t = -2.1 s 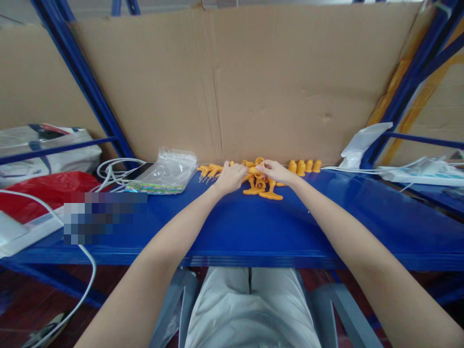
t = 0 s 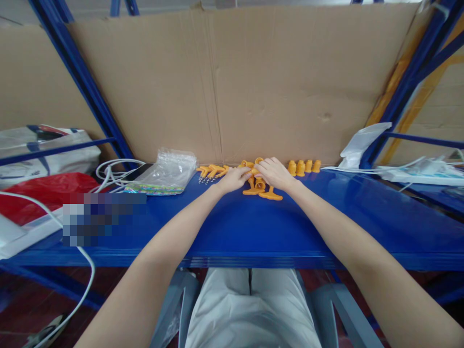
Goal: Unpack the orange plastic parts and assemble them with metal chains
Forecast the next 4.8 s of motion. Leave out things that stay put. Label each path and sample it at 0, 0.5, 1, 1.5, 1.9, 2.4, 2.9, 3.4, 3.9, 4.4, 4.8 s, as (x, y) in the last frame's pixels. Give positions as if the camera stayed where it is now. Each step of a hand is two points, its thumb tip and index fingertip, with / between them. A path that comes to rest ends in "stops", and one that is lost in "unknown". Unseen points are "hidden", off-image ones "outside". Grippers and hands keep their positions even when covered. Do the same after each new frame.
orange T-handle corkscrew: (238, 173) (238, 174) (235, 171) (235, 173) (235, 173) (235, 173) (236, 172) (234, 173) (233, 172) (231, 169) (227, 164)
orange plastic corkscrew cap: (256, 171) (255, 174) (254, 174) (254, 173) (254, 173) (255, 174) (258, 172) (282, 160) (317, 169) (317, 170) (313, 172)
left hand: (252, 173)/(250, 177) (252, 175)/(249, 181) (247, 177)/(244, 179) (247, 177)/(245, 178) (247, 178)/(245, 179) (247, 177)/(245, 179) (247, 176)/(244, 178) (245, 177)/(241, 179) (245, 178)/(241, 180) (244, 175)/(242, 177) (230, 170)/(241, 168)
right hand: (253, 174)/(256, 171) (253, 176)/(255, 172) (253, 178)/(250, 173) (254, 175)/(252, 173) (255, 175)/(253, 174) (255, 176)/(252, 173) (257, 175)/(255, 173) (279, 161)/(279, 158) (311, 168)/(315, 166) (312, 173)/(312, 168) (309, 176)/(305, 174)

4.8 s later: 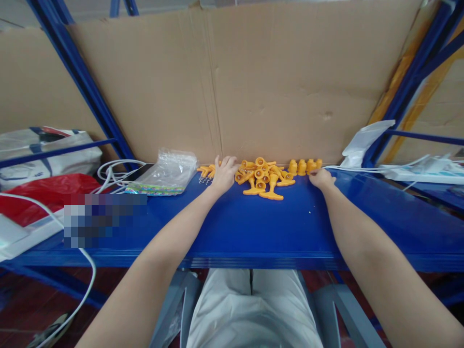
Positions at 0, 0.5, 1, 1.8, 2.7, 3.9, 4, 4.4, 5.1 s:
orange T-handle corkscrew: (227, 164) (224, 157) (225, 164) (221, 169) stops
orange T-handle corkscrew: hidden hidden hidden hidden hidden (234, 169) (234, 169) (234, 171) (245, 155)
orange plastic corkscrew cap: hidden (239, 178) (239, 178) (239, 178) (239, 178) (239, 178) (238, 177) (236, 176) (233, 163)
left hand: (231, 170)/(241, 168) (225, 169)/(234, 168) (225, 174)/(232, 175) (220, 179)/(223, 175) (223, 176)/(224, 174) (235, 179)/(240, 175) (233, 178)/(238, 176) (230, 175)/(235, 173) (234, 163)/(234, 161)
right hand: (310, 175)/(307, 173) (310, 176)/(306, 174) (310, 175)/(305, 175) (310, 174)/(305, 175) (311, 175)/(305, 175) (310, 174)/(305, 176) (310, 174)/(305, 175) (306, 167)/(301, 169) (269, 156)/(264, 159)

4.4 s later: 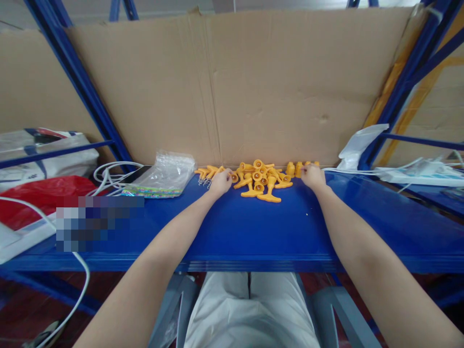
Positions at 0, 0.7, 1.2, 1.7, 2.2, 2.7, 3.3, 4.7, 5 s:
orange T-handle corkscrew: (232, 173) (243, 158) (242, 151) (237, 158) (234, 171) (233, 170) (234, 173) stops
orange plastic corkscrew cap: (234, 178) (231, 165) (250, 164) (259, 162) (257, 175) (255, 172) (255, 176) stops
left hand: (228, 177)/(233, 175) (232, 165)/(233, 164) (249, 171)/(251, 166) (245, 165)/(250, 164) (242, 177)/(245, 178) (242, 176)/(245, 177) (244, 179)/(245, 181) (246, 181)/(245, 188) (245, 180)/(245, 181)
right hand: (303, 169)/(299, 171) (267, 159)/(262, 162) (246, 157)/(243, 157) (254, 161)/(256, 161) (253, 179)/(249, 176) (254, 175)/(250, 170) (254, 178)/(250, 174) (255, 178)/(249, 177) (253, 180)/(248, 173)

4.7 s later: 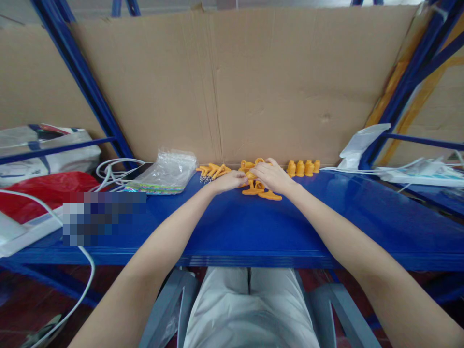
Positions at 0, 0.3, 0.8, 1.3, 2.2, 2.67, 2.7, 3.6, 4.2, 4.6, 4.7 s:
orange T-handle corkscrew: (236, 175) (235, 173) (235, 173) (227, 171) (222, 168) (221, 165) (221, 165) (219, 164) (218, 167) stops
orange plastic corkscrew cap: (252, 175) (254, 175) (260, 167) (313, 161) (320, 170) stops
left hand: (247, 179)/(246, 186) (246, 178)/(246, 179) (244, 174)/(243, 177) (233, 174)/(235, 176) (231, 172)/(234, 174) (227, 171)/(233, 169) (227, 171)/(232, 169) (224, 177)/(225, 167) (219, 178)/(221, 171) stops
right hand: (256, 175)/(250, 175) (254, 178)/(249, 171) (263, 169)/(257, 168) (308, 162)/(312, 160) (318, 175)/(316, 174) (315, 180)/(313, 175) (315, 180)/(313, 175) (315, 179)/(313, 175) stops

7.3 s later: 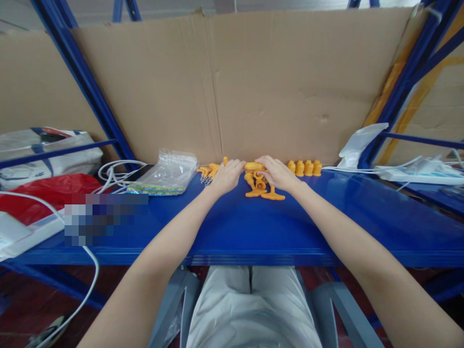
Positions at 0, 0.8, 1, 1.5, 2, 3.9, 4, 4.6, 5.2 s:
orange plastic corkscrew cap: (253, 166) (254, 170) (255, 169) (285, 160) (311, 172) hidden hidden (295, 173) (294, 172)
left hand: (240, 170)/(245, 167) (245, 173)/(244, 174) (246, 174)/(245, 174) (238, 169)/(236, 173) (239, 170)/(236, 173) (235, 180)/(234, 174) (235, 180)/(234, 174) (232, 178)/(232, 174) (228, 178)/(233, 173)
right hand: (258, 171)/(251, 163) (254, 173)/(248, 167) (256, 173)/(249, 169) (282, 162)/(281, 158) (307, 171)/(309, 169) unknown

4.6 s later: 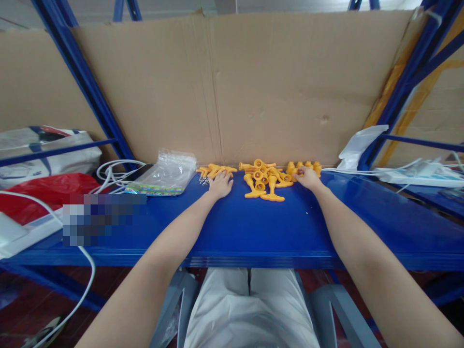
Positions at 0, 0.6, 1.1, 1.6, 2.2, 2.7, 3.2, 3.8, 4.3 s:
orange corkscrew with cap: (246, 167) (246, 167) (246, 167) (246, 167) (246, 167) (246, 167) (247, 166) (252, 145) (253, 167)
left hand: (231, 179)/(232, 175) (227, 179)/(233, 174) (232, 175)/(234, 172) (233, 177)/(236, 176) (230, 176)/(232, 174) (243, 171)/(245, 162) (241, 168)/(242, 165) (250, 151)/(251, 144) (249, 172)/(250, 169)
right hand: (293, 173)/(293, 168) (293, 173)/(293, 168) (295, 174)/(297, 165) (294, 176)/(295, 166) (293, 175)/(294, 167) (292, 174)/(296, 166) (294, 172)/(298, 165) (281, 157)/(279, 153) (254, 171)/(250, 165)

